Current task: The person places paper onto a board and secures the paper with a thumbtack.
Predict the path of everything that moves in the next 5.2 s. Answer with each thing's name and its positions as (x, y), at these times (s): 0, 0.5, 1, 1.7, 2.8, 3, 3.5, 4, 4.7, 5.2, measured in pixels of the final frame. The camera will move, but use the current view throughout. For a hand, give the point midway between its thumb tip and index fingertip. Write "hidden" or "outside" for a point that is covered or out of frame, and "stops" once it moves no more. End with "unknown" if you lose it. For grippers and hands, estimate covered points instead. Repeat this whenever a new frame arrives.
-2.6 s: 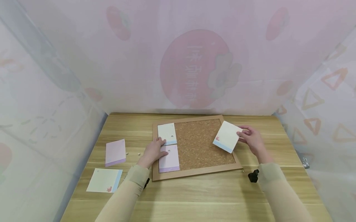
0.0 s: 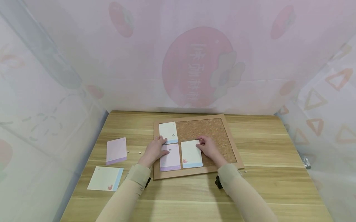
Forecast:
left hand: (163, 145) (163, 145) (163, 145) (163, 145) (163, 145) (163, 145) (163, 145) (160, 143) (142, 144) (124, 147)
right hand: (191, 142) (189, 143) (188, 143) (188, 147) (187, 155) stops

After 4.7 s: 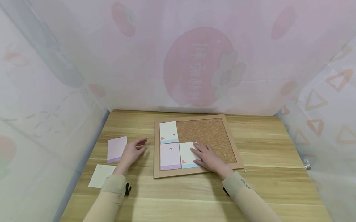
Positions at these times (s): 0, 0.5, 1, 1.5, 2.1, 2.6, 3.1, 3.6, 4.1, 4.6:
small thumbtack: (129, 150) (129, 150) (129, 149) (129, 150) (129, 151) (127, 150) (128, 151) (135, 147) (142, 148) (151, 145)
left hand: (142, 143) (125, 146) (126, 148) (125, 150) (124, 151) (123, 151) (124, 151) (130, 147) (138, 147) (147, 145)

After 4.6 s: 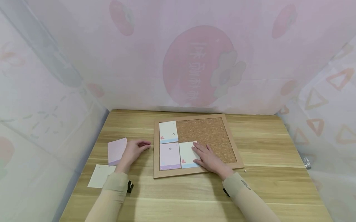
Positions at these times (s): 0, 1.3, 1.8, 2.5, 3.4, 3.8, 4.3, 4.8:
small thumbtack: (150, 145) (165, 145) (168, 146) (169, 146) (175, 147) (178, 147) (183, 147) (188, 148)
left hand: (147, 144) (161, 146) (164, 147) (165, 147) (169, 148) (173, 148) (179, 147) (184, 148)

